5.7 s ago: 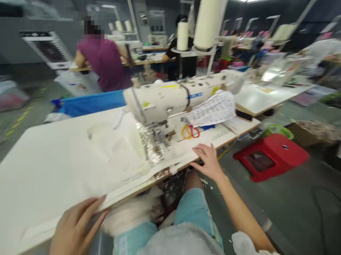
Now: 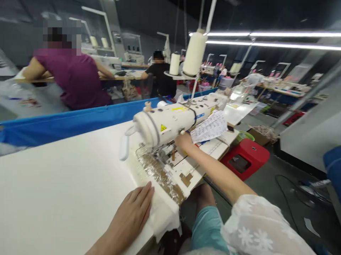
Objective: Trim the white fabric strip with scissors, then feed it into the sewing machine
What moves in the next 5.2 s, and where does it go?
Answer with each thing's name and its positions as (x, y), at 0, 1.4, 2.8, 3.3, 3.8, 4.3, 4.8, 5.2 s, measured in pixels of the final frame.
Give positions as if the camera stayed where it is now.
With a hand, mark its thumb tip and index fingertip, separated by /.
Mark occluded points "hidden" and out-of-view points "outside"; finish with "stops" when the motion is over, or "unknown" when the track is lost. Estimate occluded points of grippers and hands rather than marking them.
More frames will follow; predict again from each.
sheer white fabric piece: (159, 209) (171, 213) (162, 220) (162, 221) (160, 223) (157, 219) (156, 220) (158, 215)
small metal thread snips: (176, 145) (219, 210) (149, 186) (150, 186) (151, 191) (158, 194) (156, 194) (165, 203)
left hand: (149, 206)/(154, 191) (148, 210)/(148, 194) (151, 210)/(147, 193) (150, 209)/(147, 191) (150, 210)/(147, 192) (149, 214)/(148, 195) (149, 221)/(150, 198) (148, 217)/(151, 199)
right hand: (170, 144)/(172, 140) (221, 212)/(228, 220) (148, 188)/(146, 187) (151, 187)/(148, 185) (152, 192)/(150, 192) (160, 196)/(156, 193) (157, 198)/(154, 196) (170, 207)/(167, 207)

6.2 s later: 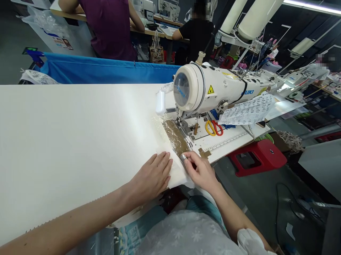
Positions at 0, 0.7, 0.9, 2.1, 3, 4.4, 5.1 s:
sheer white fabric piece: (176, 172) (174, 172) (174, 172) (171, 163) (163, 156) (162, 156) (163, 153)
small metal thread snips: (183, 157) (180, 163) (181, 165) (185, 167) (174, 155) (174, 156) (180, 161)
left hand: (171, 175)/(172, 160) (171, 183)/(177, 167) (171, 182)/(177, 167) (173, 180)/(178, 167) (170, 171)/(173, 160) (170, 173)/(173, 160) (171, 181)/(177, 165)
right hand: (186, 160)/(183, 158) (182, 164)/(177, 161) (185, 169)/(180, 167) (189, 169)/(185, 170) (176, 157)/(172, 155) (177, 157)/(173, 157) (183, 163)/(179, 162)

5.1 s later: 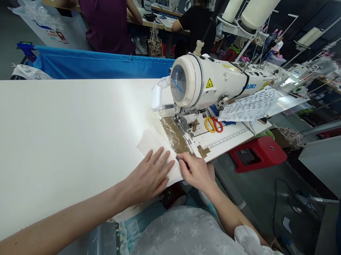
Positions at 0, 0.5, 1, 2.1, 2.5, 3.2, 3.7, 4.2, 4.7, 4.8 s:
sheer white fabric piece: (161, 150) (163, 151) (158, 147) (158, 147) (158, 146) (154, 141) stops
small metal thread snips: (178, 158) (184, 165) (180, 159) (180, 160) (179, 161) (177, 156) (176, 155) (184, 165) (177, 157) (177, 158)
left hand: (169, 178)/(175, 163) (169, 177)/(174, 162) (171, 175)/(175, 162) (170, 178)/(176, 163) (170, 179)/(176, 164) (168, 170)/(172, 158) (169, 172)/(174, 160) (168, 170)/(173, 160) (170, 176)/(175, 163) (170, 177)/(175, 163)
right hand: (181, 160)/(178, 159) (187, 167)/(184, 169) (184, 161)/(179, 159) (183, 162)/(178, 161) (181, 162)/(177, 162) (180, 158)/(176, 157) (178, 158)/(175, 157) (189, 167)/(184, 167) (181, 160)/(177, 159) (179, 160)/(175, 159)

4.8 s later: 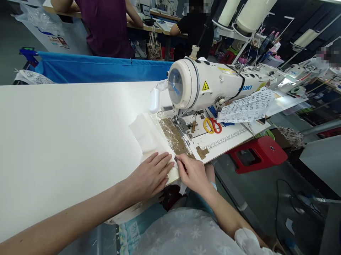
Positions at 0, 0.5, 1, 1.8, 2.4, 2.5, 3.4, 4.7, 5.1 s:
sheer white fabric piece: (153, 140) (152, 139) (151, 138) (150, 138) (151, 138) (151, 138) (152, 138) (149, 131) (149, 132)
small metal thread snips: (176, 159) (182, 165) (175, 157) (175, 155) (177, 159) (177, 159) (180, 161) (174, 155) (173, 153)
left hand: (169, 178)/(174, 164) (168, 172)/(173, 161) (168, 173)/(172, 162) (169, 175)/(173, 162) (169, 176)/(174, 163) (169, 176)/(174, 163) (169, 176)/(175, 164) (167, 171)/(173, 160) (167, 171)/(173, 159)
right hand: (178, 161)/(174, 160) (186, 167)/(182, 167) (179, 159)/(175, 157) (178, 157)/(173, 156) (181, 162)/(176, 160) (180, 161)/(176, 160) (183, 164)/(179, 162) (177, 157)/(174, 156) (176, 156)/(173, 156)

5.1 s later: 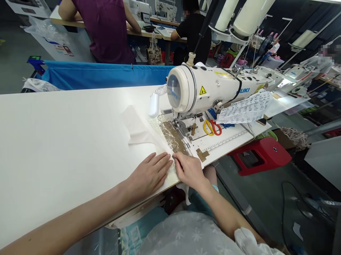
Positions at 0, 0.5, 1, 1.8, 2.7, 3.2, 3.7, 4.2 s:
sheer white fabric piece: (149, 135) (152, 137) (154, 138) (153, 136) (157, 139) stops
small metal thread snips: (174, 157) (183, 163) (182, 167) (177, 160) (181, 165) (186, 170) (179, 158) (176, 157)
left hand: (167, 174)/(173, 163) (169, 179)/(176, 166) (168, 178)/(176, 166) (169, 177)/(175, 165) (169, 180)/(177, 169) (169, 179)/(178, 169) (168, 174)/(175, 163) (169, 174)/(175, 163)
right hand: (176, 159)/(173, 159) (186, 165)/(182, 164) (187, 170)/(183, 171) (180, 161)/(176, 161) (185, 166)/(180, 166) (189, 172)/(187, 174) (181, 160)/(177, 158) (178, 160)/(175, 159)

